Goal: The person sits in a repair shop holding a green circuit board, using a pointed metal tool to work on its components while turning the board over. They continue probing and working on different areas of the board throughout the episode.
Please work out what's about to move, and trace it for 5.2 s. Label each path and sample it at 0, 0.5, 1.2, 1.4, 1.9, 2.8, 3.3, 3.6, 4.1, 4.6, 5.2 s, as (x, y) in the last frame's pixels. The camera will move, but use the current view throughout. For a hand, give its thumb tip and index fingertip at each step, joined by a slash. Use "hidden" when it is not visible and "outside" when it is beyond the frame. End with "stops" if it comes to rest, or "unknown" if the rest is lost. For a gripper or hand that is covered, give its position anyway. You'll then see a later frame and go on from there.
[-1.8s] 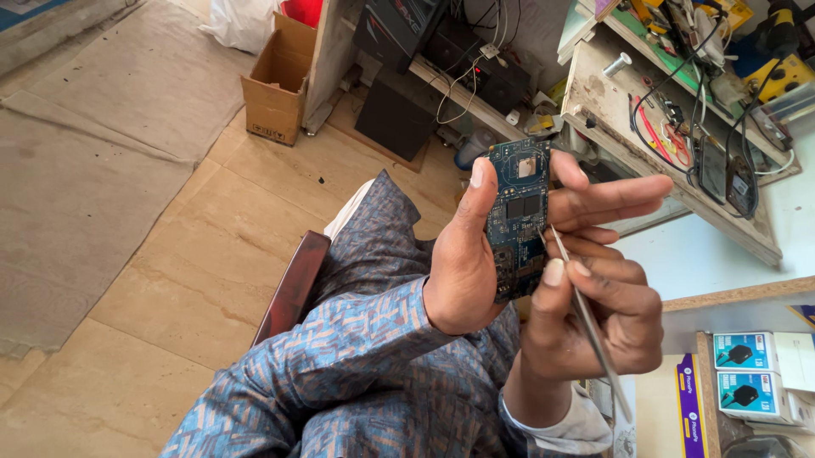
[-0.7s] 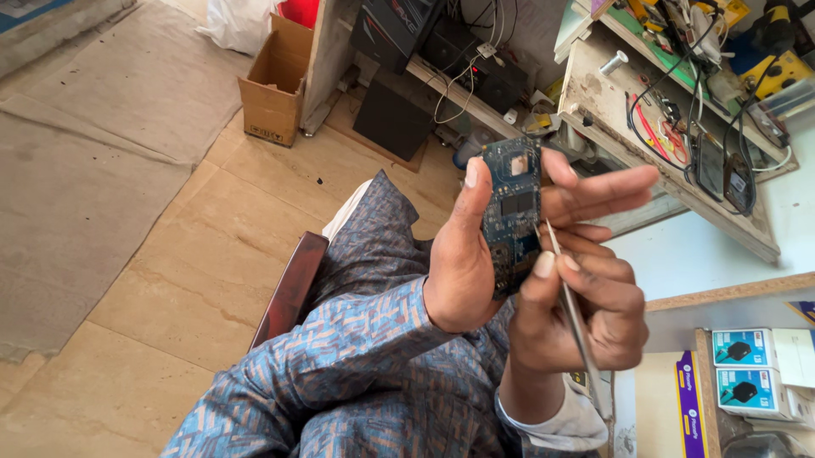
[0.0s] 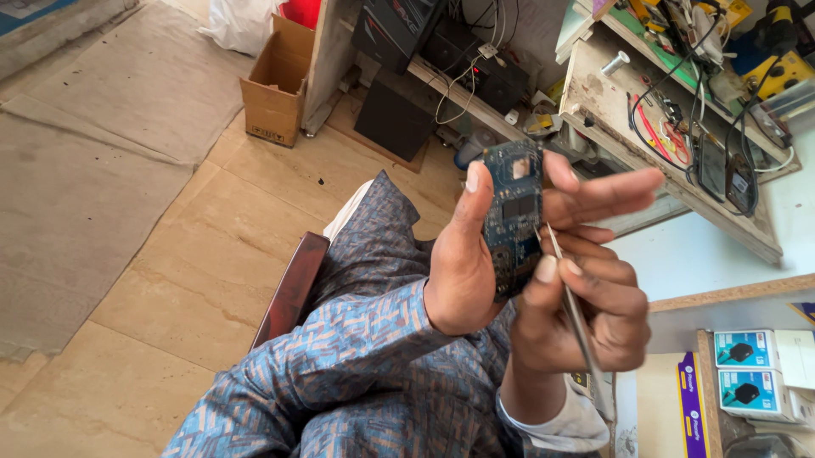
blue-green circuit board: (513, 219) (510, 216) (511, 219) (511, 217) (513, 218) (516, 220) (514, 217) (513, 219) (522, 224) (528, 228) (535, 229)
metal tweezers: (577, 321) (574, 317) (578, 319) (572, 320) (579, 320) (572, 321) (569, 321) (572, 320) (590, 329) (608, 344) (611, 347)
left hand: (468, 164)/(560, 207) (470, 163)/(557, 208) (473, 167)/(562, 201) (490, 170)/(572, 201) (512, 180)/(582, 195) (518, 190)/(572, 196) (482, 171)/(567, 204) (475, 166)/(556, 209) (481, 156)/(568, 201) (500, 136)/(588, 179) (509, 150)/(559, 219)
right hand: (554, 259)/(572, 265) (551, 256)/(569, 263) (554, 259)/(573, 266) (552, 258)/(571, 267) (555, 259)/(574, 266) (555, 259)/(576, 268) (553, 258)/(573, 268) (555, 259)/(573, 267) (574, 279)/(595, 280) (595, 292)/(612, 294) (597, 302)/(622, 302)

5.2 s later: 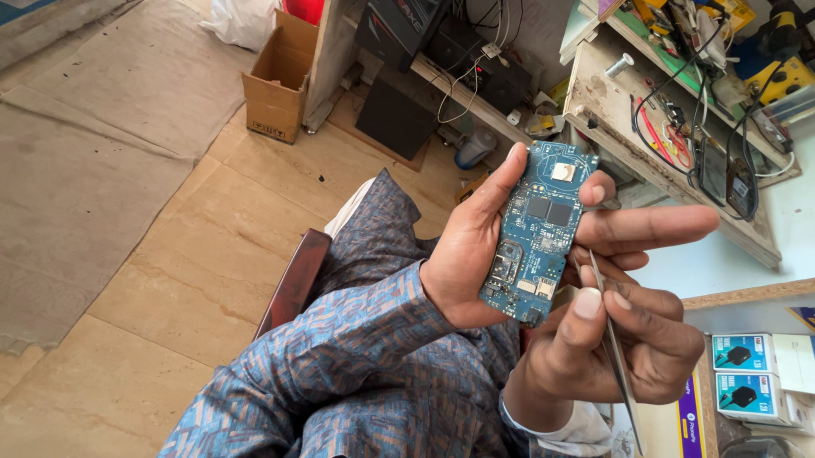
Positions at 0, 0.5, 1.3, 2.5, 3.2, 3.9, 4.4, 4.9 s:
metal tweezers: (614, 349) (612, 352) (614, 348) (601, 346) (592, 342) (587, 345) stops
left hand: (514, 150)/(563, 220) (518, 154)/(567, 223) (512, 154)/(568, 227) (514, 172)/(571, 245) (559, 243)/(578, 235) (567, 283)/(573, 252) (588, 253)/(597, 237) (563, 273)/(572, 254)
right hand: (601, 304)/(625, 304) (600, 305)/(622, 306) (600, 292)/(617, 293) (582, 281)/(601, 290) (575, 276)/(595, 289) stops

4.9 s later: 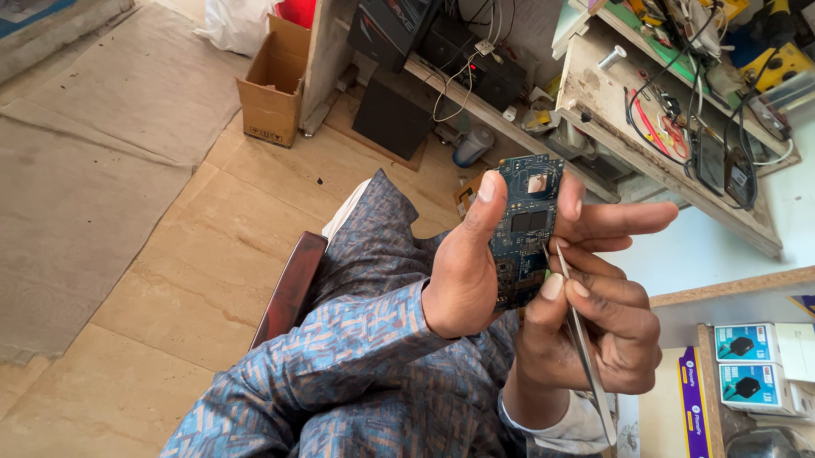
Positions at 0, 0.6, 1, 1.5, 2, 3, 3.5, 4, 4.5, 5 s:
left hand: (557, 267)/(567, 248) (545, 199)/(588, 224) (507, 207)/(554, 227) (532, 198)/(568, 225) (527, 203)/(564, 236) (544, 222)/(570, 230) (517, 205)/(566, 229) (554, 226)/(572, 220) (521, 191)/(563, 232) (490, 181)/(561, 219)

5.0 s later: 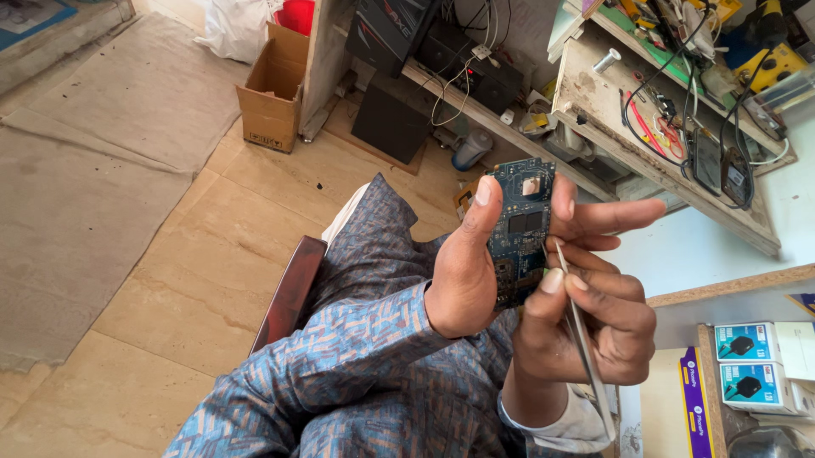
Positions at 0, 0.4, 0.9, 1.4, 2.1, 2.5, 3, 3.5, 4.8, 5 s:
blue-green circuit board: (520, 233) (532, 244) (534, 248) (528, 241) (517, 232) stops
metal tweezers: (581, 336) (623, 336) (625, 336) (638, 339) (593, 337) (581, 338) (580, 341) (575, 335) stops
left hand: (488, 184)/(559, 220) (492, 174)/(572, 244) (503, 169)/(569, 245) (494, 158)/(563, 223) (475, 152)/(552, 211) (474, 177)/(550, 241) (484, 183)/(559, 241) (477, 180)/(553, 239) (492, 187)/(567, 231) (483, 187)/(569, 223)
right hand: (564, 268)/(585, 280) (620, 281)/(638, 294) (613, 280)/(635, 287) (629, 288)/(652, 292) (574, 282)/(597, 287) (560, 277)/(585, 287) stops

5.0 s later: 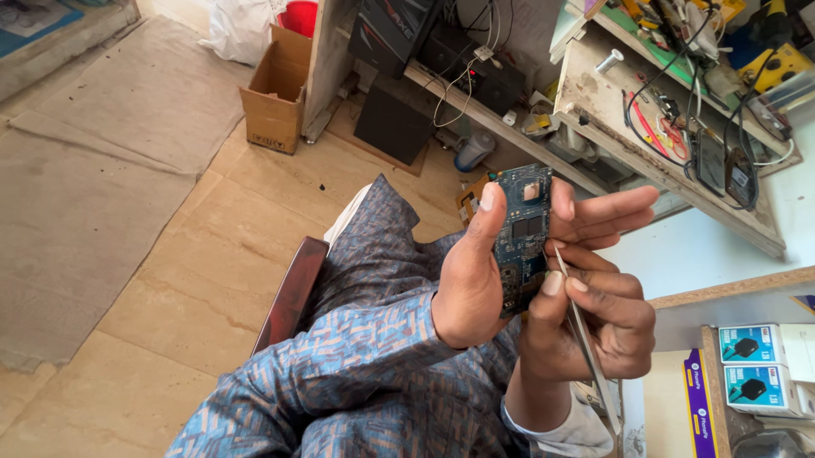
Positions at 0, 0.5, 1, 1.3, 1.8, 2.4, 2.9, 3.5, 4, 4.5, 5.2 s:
blue-green circuit board: (521, 238) (517, 241) (507, 240) (495, 229) (492, 234) (496, 216) (514, 274) (515, 296) (526, 299) (516, 269) (500, 273)
metal tweezers: (582, 336) (578, 342) (591, 347) (618, 350) (531, 286) (540, 255) (570, 269) (618, 291) (679, 286) (703, 325) (673, 312)
left hand: (485, 188)/(571, 223) (480, 186)/(552, 246) (462, 184)/(554, 228) (445, 163)/(523, 210) (493, 197)/(524, 210) (491, 198)/(484, 207) (472, 271)/(511, 273) (476, 293)/(510, 287) (468, 270)/(506, 270) (514, 228)/(509, 227) (506, 216)/(510, 225)
right hand: (560, 272)/(582, 286) (553, 275)/(575, 286) (568, 291)/(593, 293) (599, 292)/(640, 281) (525, 283)/(503, 293) (537, 253)/(513, 251) (573, 265)/(577, 258) (607, 253)/(605, 245) (634, 251)/(647, 249) (667, 312)/(674, 306) (616, 286)/(633, 301)

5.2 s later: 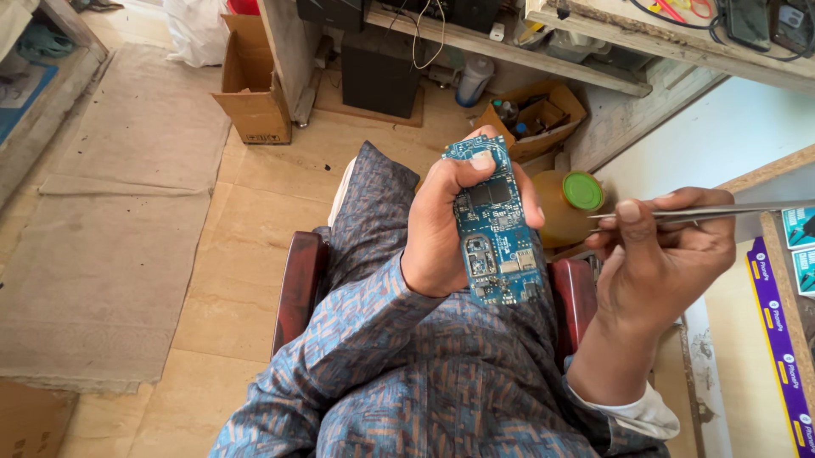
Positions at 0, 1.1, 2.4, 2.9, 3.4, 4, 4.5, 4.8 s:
blue-green circuit board: (492, 220) (510, 231) (517, 250) (517, 247) (522, 231) stops
metal tweezers: (707, 211) (632, 355) (634, 352) (631, 348) (629, 332) (618, 333) (614, 335) (610, 332)
left hand: (482, 157)/(492, 165) (485, 132)/(555, 206) (497, 145)/(569, 230) (502, 142)/(581, 225) (500, 132)/(598, 205) (496, 132)/(592, 216) (492, 137)/(578, 218) (489, 139)/(569, 211)
right hand: (634, 197)/(660, 209) (588, 323)/(611, 313) (588, 307)/(613, 299) (584, 308)/(608, 296) (581, 284)/(601, 271) (576, 288)/(594, 275) (573, 283)/(593, 270) (573, 273)/(589, 265)

